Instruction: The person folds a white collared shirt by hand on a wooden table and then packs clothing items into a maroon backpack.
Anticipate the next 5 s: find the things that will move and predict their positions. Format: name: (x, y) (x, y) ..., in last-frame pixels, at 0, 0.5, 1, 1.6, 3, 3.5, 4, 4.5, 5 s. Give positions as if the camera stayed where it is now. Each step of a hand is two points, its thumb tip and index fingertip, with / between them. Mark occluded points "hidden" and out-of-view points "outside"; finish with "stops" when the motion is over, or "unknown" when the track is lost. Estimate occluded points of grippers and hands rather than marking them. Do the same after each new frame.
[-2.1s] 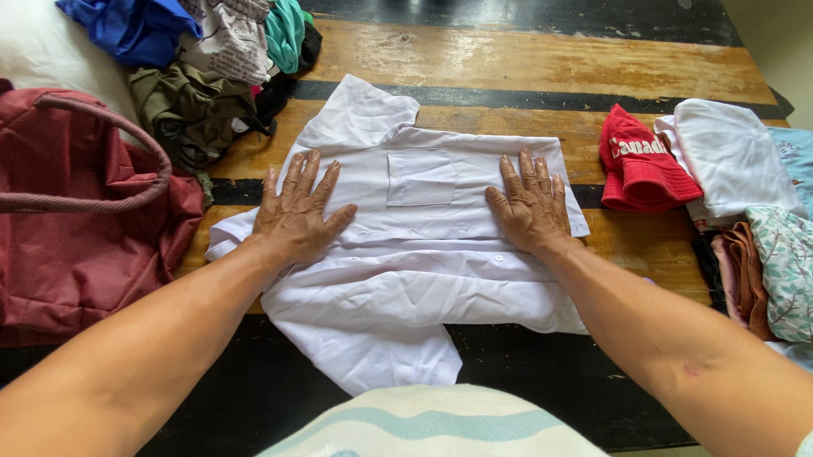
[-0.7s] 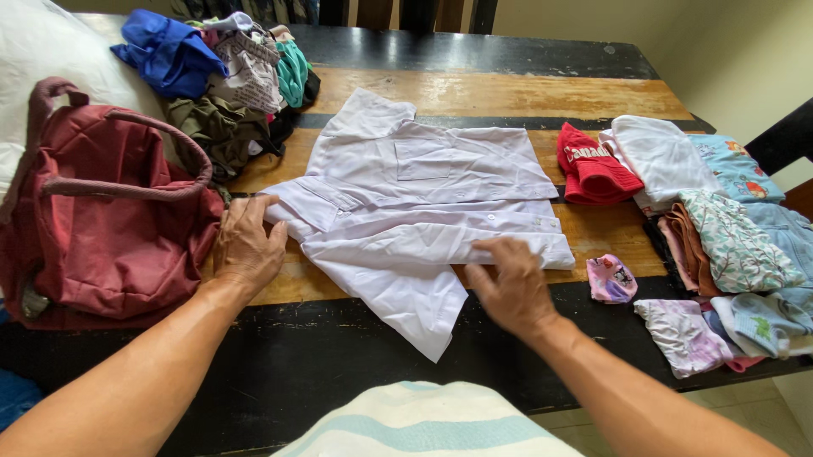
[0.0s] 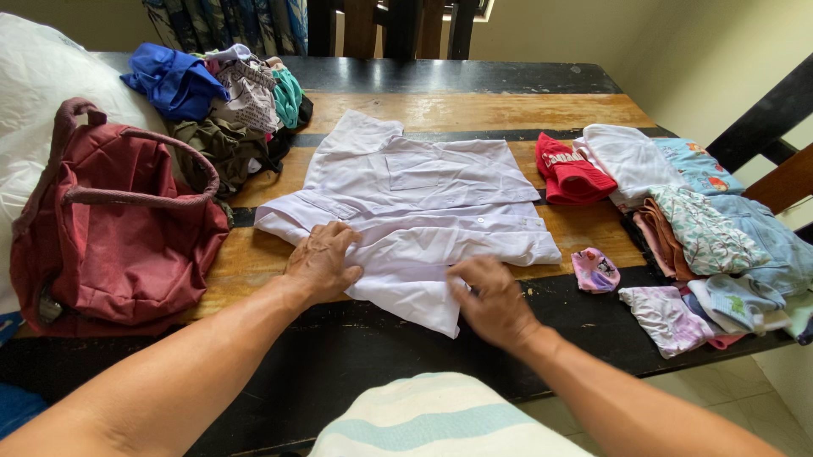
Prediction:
left hand: (361, 270)/(361, 238) (361, 234)/(365, 216) (356, 244)/(348, 232) (349, 232)/(347, 213) (314, 202)/(302, 198) (311, 224)/(313, 199) (295, 233)/(297, 227) (291, 189)/(284, 183) (302, 182)/(290, 179)
right hand: (452, 285)/(452, 276) (511, 222)/(512, 201) (518, 219)/(528, 209) (534, 238)/(529, 230) (527, 244)/(521, 235) (527, 243)/(519, 234) (539, 233)/(527, 222) (531, 174)/(531, 177) (524, 187)/(527, 185)

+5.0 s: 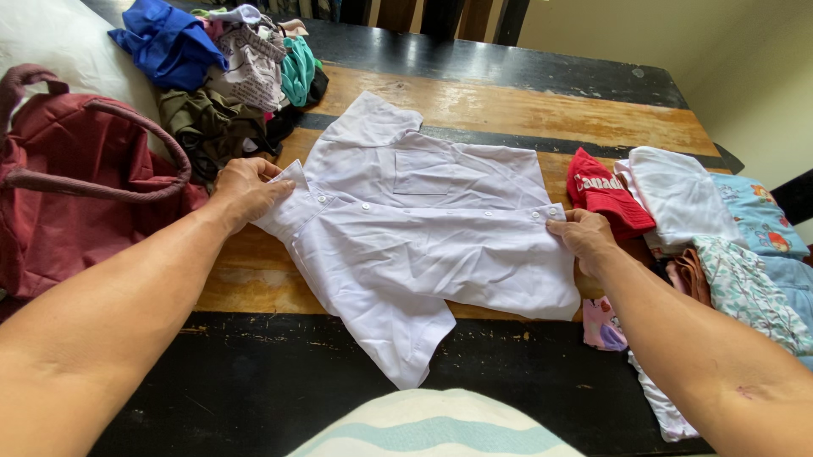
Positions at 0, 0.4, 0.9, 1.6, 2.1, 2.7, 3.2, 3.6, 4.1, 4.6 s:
white collared shirt: (409, 226) (420, 225) (424, 239) (425, 241) (420, 239) (404, 249) (414, 270) (428, 282) (431, 286) (436, 282)
left hand: (292, 187)/(281, 180) (327, 248)/(304, 215) (386, 363)/(386, 274) (389, 336)/(380, 246) (352, 386)/(373, 332) (359, 352)/(367, 345) (413, 398)/(377, 330) (375, 366)/(386, 317) (380, 386)/(402, 326) (393, 426)/(415, 388)
right hand: (547, 223)/(551, 221) (555, 253)/(568, 246) (559, 283)/(580, 254) (499, 282)/(518, 246) (496, 281)/(517, 245) (417, 383)/(409, 341) (404, 333)/(404, 325) (438, 394)/(433, 379) (429, 395)/(418, 370) (444, 423)/(438, 408)

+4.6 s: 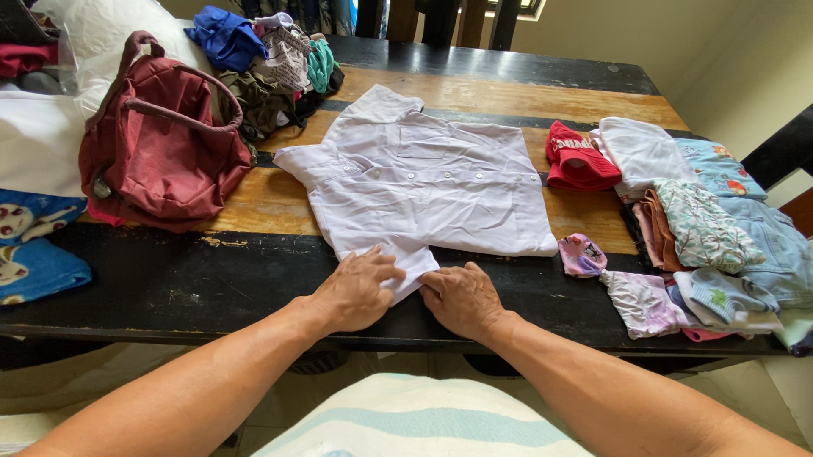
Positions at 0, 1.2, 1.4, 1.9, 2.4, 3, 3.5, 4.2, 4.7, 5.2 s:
white collared shirt: (417, 180) (411, 178) (408, 179) (410, 173) (413, 175) (408, 169) (407, 169) (414, 172) (423, 162) (421, 174)
left hand: (385, 290)/(403, 269) (340, 296)/(367, 268) (343, 304)/(371, 264) (350, 252)/(357, 245) (372, 210)/(360, 211) (371, 219)/(375, 200) (379, 246)/(394, 214) (407, 231)/(414, 198) (376, 241)/(388, 206) (348, 239)/(358, 232)
right hand: (425, 292)/(421, 285) (441, 280)/(424, 262) (429, 272)/(428, 259) (433, 250)/(435, 247) (427, 217)/(434, 224) (427, 217)/(447, 197) (391, 253)/(411, 215) (478, 218)/(502, 193) (501, 234)/(508, 204) (527, 255)/(515, 242)

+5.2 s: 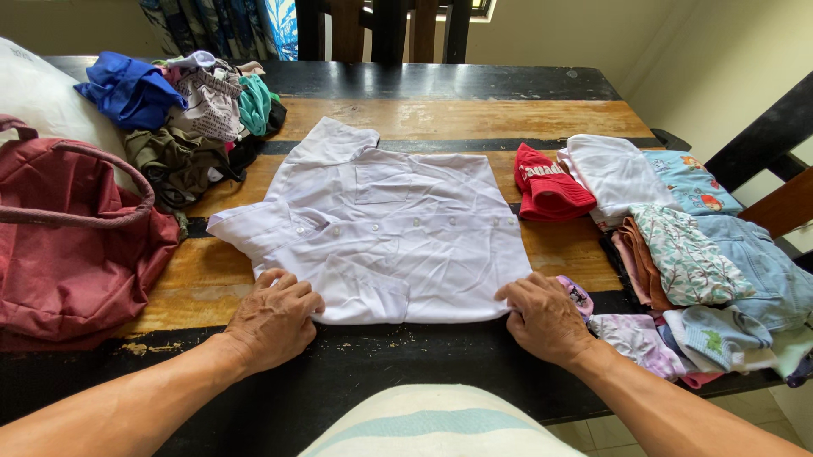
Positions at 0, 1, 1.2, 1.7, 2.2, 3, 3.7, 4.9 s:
white collared shirt: (385, 230) (398, 261) (397, 255) (396, 256) (397, 257) (397, 280) (395, 278) (385, 277)
left hand: (305, 321)/(316, 309) (354, 188)/(352, 181) (348, 153)/(338, 131) (343, 133)/(341, 114) (339, 132)/(339, 122) (317, 249)/(321, 239) (315, 266)/(323, 255) (380, 339)/(376, 285)
right hand: (517, 313)/(502, 299) (490, 184)/(491, 184) (485, 173)/(487, 154) (482, 179)/(491, 167) (488, 177)/(496, 170) (508, 211)/(506, 204) (521, 218)/(510, 210) (506, 315)/(506, 283)

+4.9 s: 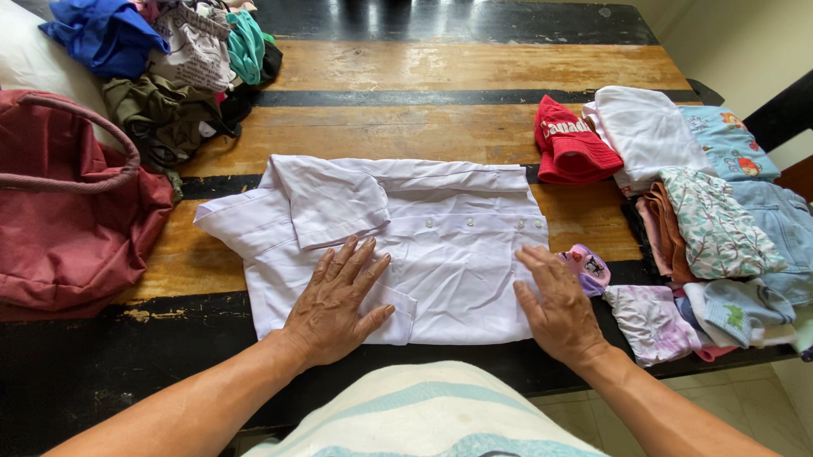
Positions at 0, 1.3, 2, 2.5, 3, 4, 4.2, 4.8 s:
white collared shirt: (394, 248) (393, 254) (388, 249) (400, 237) (398, 232) (383, 234) (384, 232) (388, 230)
left hand: (390, 310)/(385, 255) (348, 334)/(347, 316) (335, 304)/(352, 294) (332, 217)/(334, 225) (314, 281)/(305, 245) (322, 235)/(307, 235) (312, 226)/(304, 225) (385, 274)/(377, 225)
right hand: (518, 286)/(520, 254) (373, 324)/(379, 306) (511, 329)/(497, 310) (530, 270)/(535, 259) (542, 257)/(541, 246) (376, 236)/(402, 240) (375, 228)/(397, 227) (470, 292)/(479, 253)

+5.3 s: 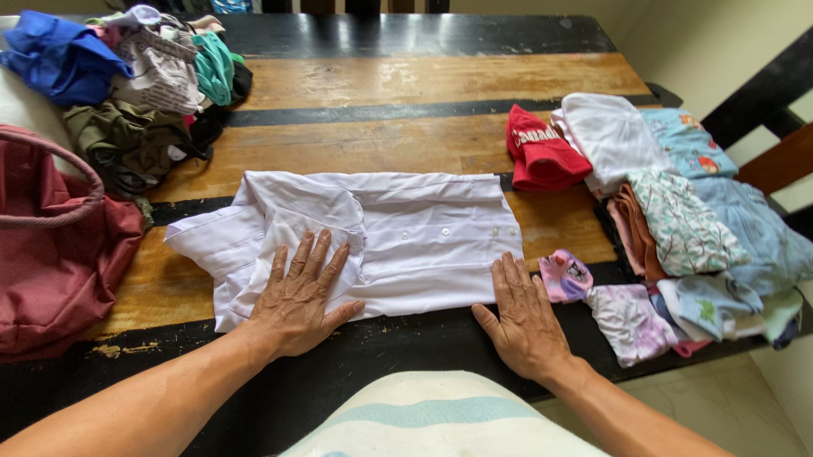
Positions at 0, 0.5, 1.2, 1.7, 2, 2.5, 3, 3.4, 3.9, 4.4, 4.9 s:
white collared shirt: (365, 244) (363, 247) (364, 240) (363, 244) (372, 244) (370, 249) (380, 241) (382, 241) (352, 251) stops
left hand: (359, 307)/(346, 241) (368, 222)/(349, 184) (320, 211)/(295, 169) (232, 232)/(178, 206) (276, 252)/(225, 219) (515, 322)/(509, 291) (536, 304)/(532, 286) (526, 281)/(513, 269) (394, 296)/(396, 295) (394, 292)/(391, 300) (381, 287)/(354, 293)
right hand: (478, 310)/(499, 261) (432, 202)/(453, 169) (431, 204)/(449, 172) (432, 206)/(451, 174) (478, 197)/(498, 169) (502, 186)/(498, 177) (486, 184)/(491, 176) (483, 175)/(464, 156) (372, 159)/(384, 174) (377, 178)/(385, 181) (378, 181)/(386, 181)

